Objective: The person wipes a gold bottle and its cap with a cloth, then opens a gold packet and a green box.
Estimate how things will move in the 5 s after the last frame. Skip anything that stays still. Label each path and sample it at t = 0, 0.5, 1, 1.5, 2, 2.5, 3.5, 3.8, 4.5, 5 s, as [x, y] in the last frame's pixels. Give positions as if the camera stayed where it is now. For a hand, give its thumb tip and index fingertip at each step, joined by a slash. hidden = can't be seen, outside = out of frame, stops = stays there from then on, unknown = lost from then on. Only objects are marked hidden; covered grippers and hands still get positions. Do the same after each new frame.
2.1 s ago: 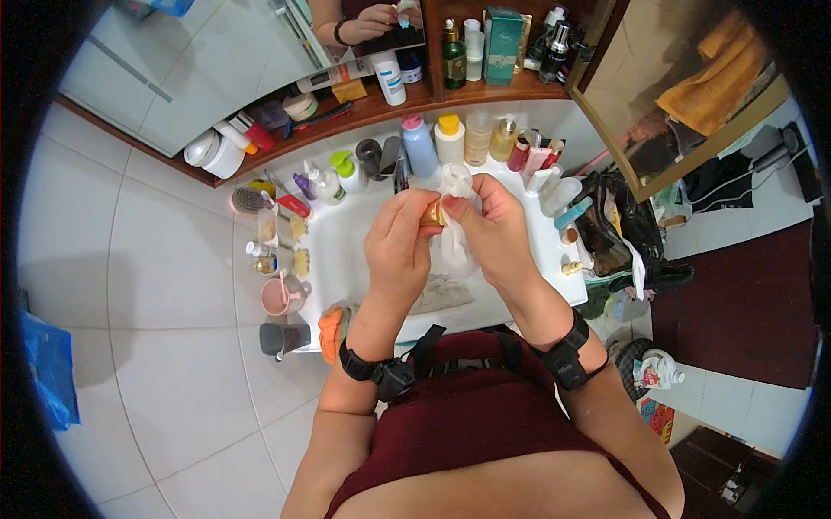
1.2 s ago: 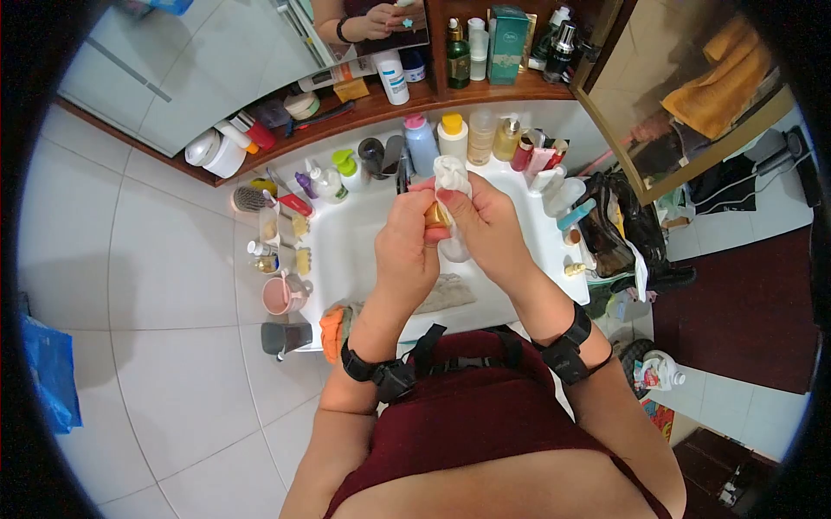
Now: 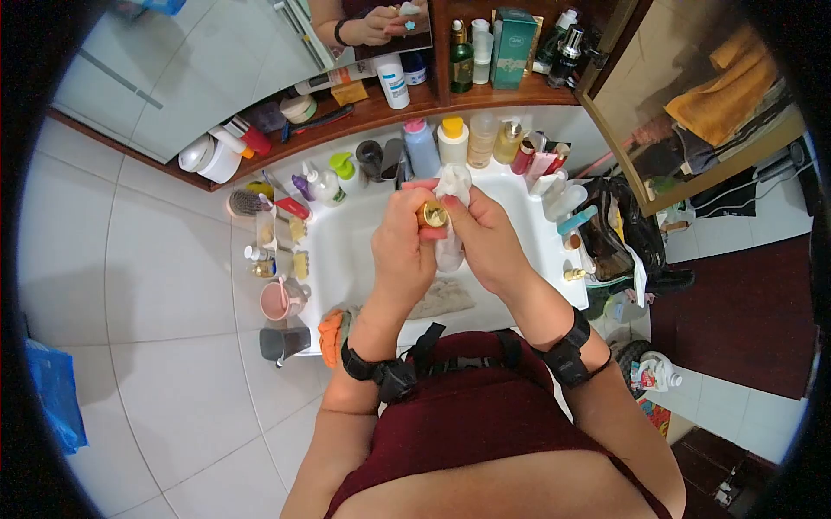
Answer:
gold bottle cap: [432, 214] [430, 219] [415, 232] [419, 254] [425, 273] [419, 282] hidden hidden hidden hidden
white wiping cloth: [452, 205] [450, 201] [471, 201] [465, 234] [472, 249] [480, 267] [461, 294] [463, 291] [447, 293] [452, 291]
left hand: [442, 215]/[432, 195] [431, 220]/[434, 200] [419, 245]/[428, 216] [431, 264]/[431, 225] [436, 279]/[440, 255] [432, 291]/[433, 266] [362, 252]/[356, 225] [380, 253]/[375, 224] [378, 264]/[370, 232] [392, 266]/[380, 230]
right hand: [445, 195]/[424, 188] [437, 203]/[417, 186] [495, 172]/[452, 168] [471, 231]/[465, 182] [478, 243]/[465, 204] [486, 251]/[469, 226] [366, 518]/[344, 505] [373, 506]/[350, 493] [362, 502]/[345, 494] [384, 493]/[368, 493]

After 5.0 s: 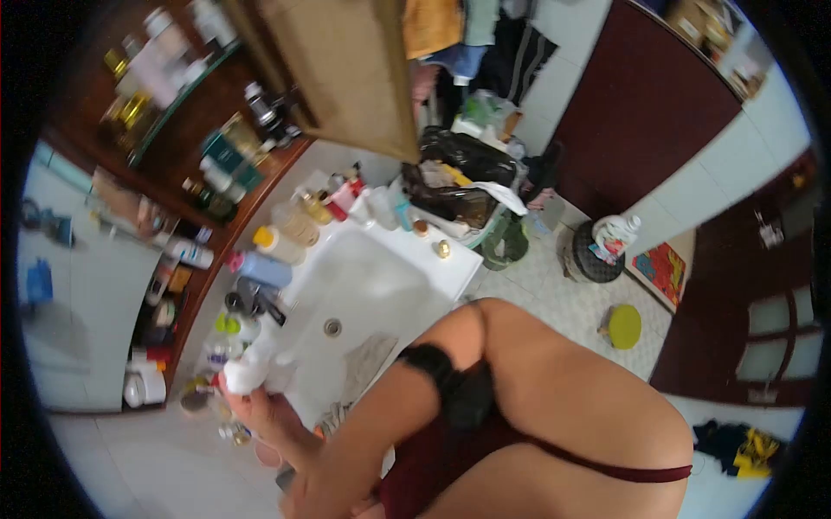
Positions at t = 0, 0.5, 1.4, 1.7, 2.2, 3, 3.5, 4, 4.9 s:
gold bottle cap: hidden [246, 372] [248, 386] [254, 380] [257, 367] [259, 353] [260, 344] [285, 339] [330, 293]
white wiping cloth: [251, 368] [283, 336] [276, 355] [273, 354] [269, 348] [259, 353] [289, 292] [287, 328] [351, 290]
left hand: [247, 375]/[231, 359] [265, 371]/[244, 357] [256, 384]/[248, 369] [262, 377]/[252, 362] [268, 366]/[254, 355] [281, 354]/[256, 333] [252, 347]/[253, 322] [295, 343]/[272, 330] [338, 298]/[329, 281]
right hand: outside [284, 335]/[272, 321] [269, 343]/[261, 332] [266, 343]/[252, 326] [272, 350]/[250, 333] [272, 359]/[264, 351] [279, 294]/[269, 274] [281, 319]/[281, 321] [353, 290]/[329, 275]

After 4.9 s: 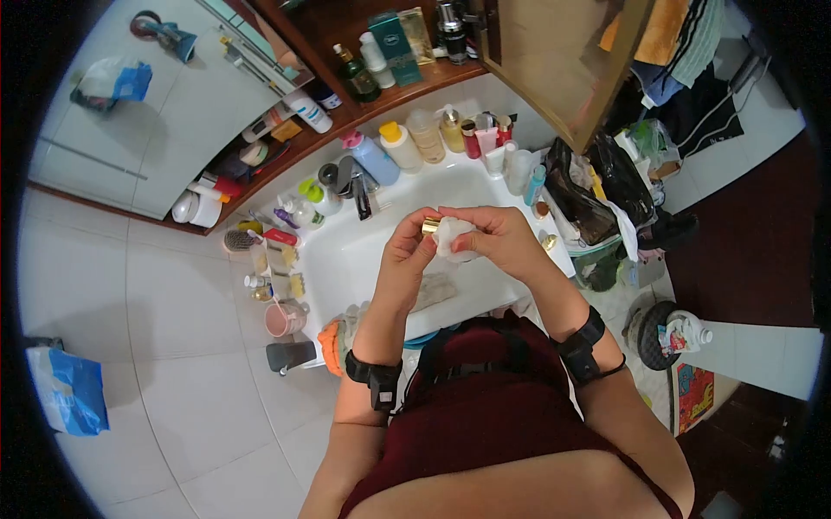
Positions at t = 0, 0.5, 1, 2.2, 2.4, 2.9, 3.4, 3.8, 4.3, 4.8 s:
gold bottle cap: [432, 227] [501, 212] [534, 210] [528, 210] [529, 204] [525, 204] [524, 205] [528, 206] [534, 208] [527, 203]
white wiping cloth: [454, 237] [563, 210] [583, 219] [551, 215] [552, 213] [548, 212] [550, 196] [547, 213] [555, 216] [546, 202]
left hand: [437, 237]/[437, 215] [481, 200]/[504, 206] [520, 199]/[534, 204] [517, 201]/[527, 203] [528, 204]/[529, 199] [524, 201]/[530, 201] [514, 194]/[524, 205] [526, 201]/[528, 203] [533, 205]/[534, 204] [520, 192]/[523, 202]
right hand: [457, 238]/[442, 210] [566, 204]/[555, 195] [579, 225]/[578, 202] [554, 222]/[551, 203] [547, 218]/[541, 213] [555, 216]/[552, 208] [557, 217]/[559, 204] [549, 216]/[546, 211] [553, 219]/[552, 217] [556, 216]/[559, 200]

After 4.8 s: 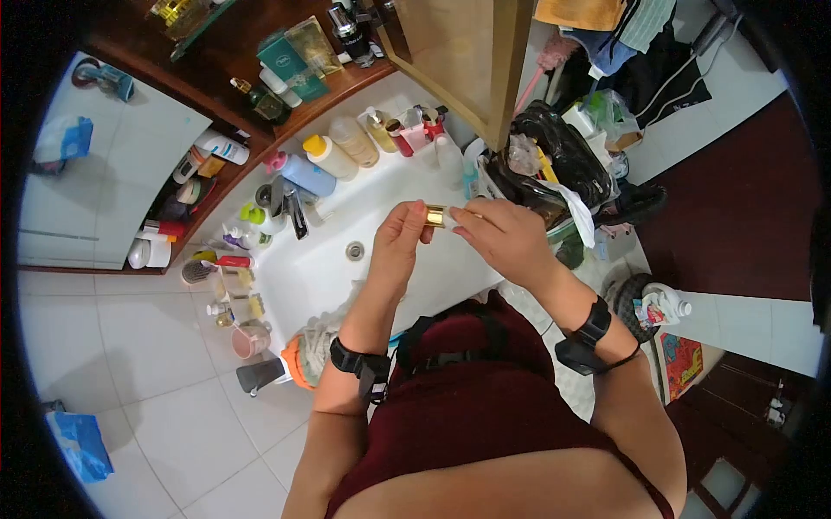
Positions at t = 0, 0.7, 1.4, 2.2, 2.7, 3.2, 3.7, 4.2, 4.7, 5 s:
gold bottle cap: [435, 217] [429, 217] [437, 228] [384, 210] [359, 220] [416, 229] [505, 249] [502, 265] [497, 230] [491, 237]
white wiping cloth: [451, 217] [453, 226] [443, 219] [430, 211] [437, 207] [457, 230] [563, 275] hidden hidden hidden
left hand: [424, 206]/[432, 214] [416, 211]/[431, 212] [423, 217]/[435, 230] [387, 215]/[385, 196] [335, 216]/[376, 209] [399, 225]/[424, 215] [502, 249]/[508, 242] [504, 275]/[503, 258] [477, 255]/[474, 242] [467, 254]/[465, 245]
right hand: [466, 229]/[464, 213] [462, 224]/[454, 222] [459, 231]/[455, 223] [459, 215]/[452, 220] [468, 217]/[455, 219] [486, 240]/[478, 239] [573, 286]/[568, 284] [537, 262]/[525, 255] [495, 237]/[499, 219] [490, 242]/[491, 228]

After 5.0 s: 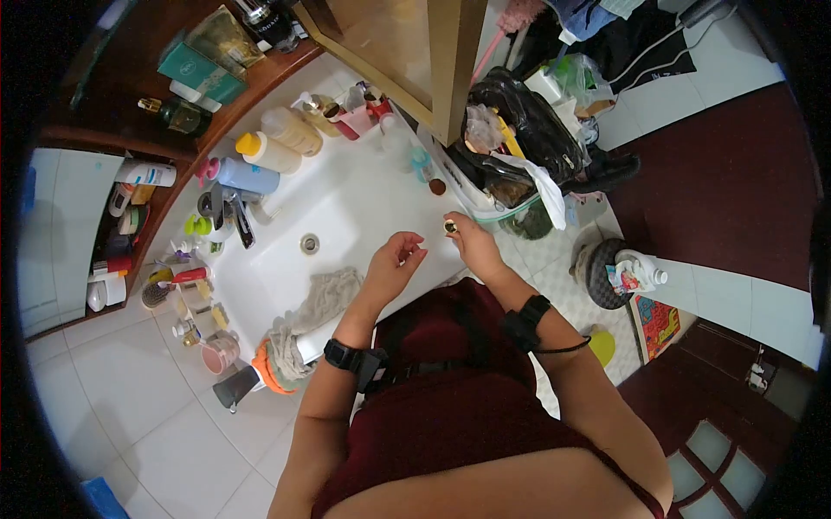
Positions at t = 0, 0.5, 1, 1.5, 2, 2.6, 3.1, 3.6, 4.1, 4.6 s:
gold bottle cap: [451, 227] [483, 204] [542, 160] hidden hidden hidden hidden hidden hidden hidden
small gold bottle: [455, 222] [460, 216] [535, 159] hidden hidden hidden hidden hidden hidden hidden
left hand: [423, 253]/[420, 242] [409, 248]/[406, 238] [375, 248]/[376, 236] [284, 269]/[283, 250] unknown
right hand: [449, 234]/[450, 217] [487, 204]/[487, 196] [530, 159]/[543, 153] [530, 157]/[537, 151] [342, 223]/[340, 213] [258, 249]/[254, 239] [243, 96]/[243, 70] [235, 60]/[237, 25] [225, 56]/[228, 35] [239, 68]/[246, 63]

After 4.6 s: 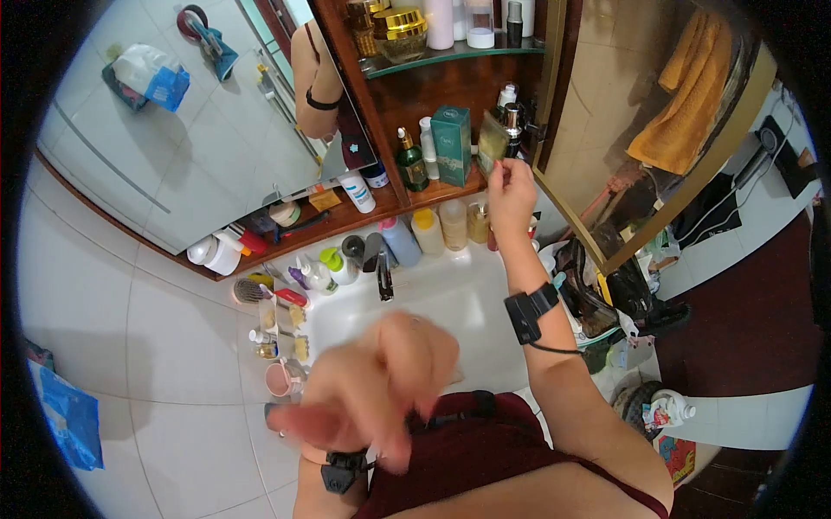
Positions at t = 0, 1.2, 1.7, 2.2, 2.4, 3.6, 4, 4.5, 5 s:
gold foil packet: [492, 143] [585, 315] [626, 342] [645, 354] [646, 353] [574, 363] hidden hidden hidden
left hand: [265, 420]/[378, 459] [556, 328]/[553, 327] [598, 352]/[592, 351] [620, 358]/[614, 357] [623, 356]/[617, 356] [572, 330]/[576, 326] [516, 314]/[523, 305] [463, 308]/[471, 299] [458, 244]/[455, 227]
right hand: [499, 166]/[502, 165] [580, 334]/[579, 314] [617, 359]/[616, 342] [633, 370]/[633, 353] [635, 370]/[636, 352] [572, 370]/[568, 369] [518, 277]/[514, 273] [482, 155]/[478, 140] [477, 153]/[478, 148]

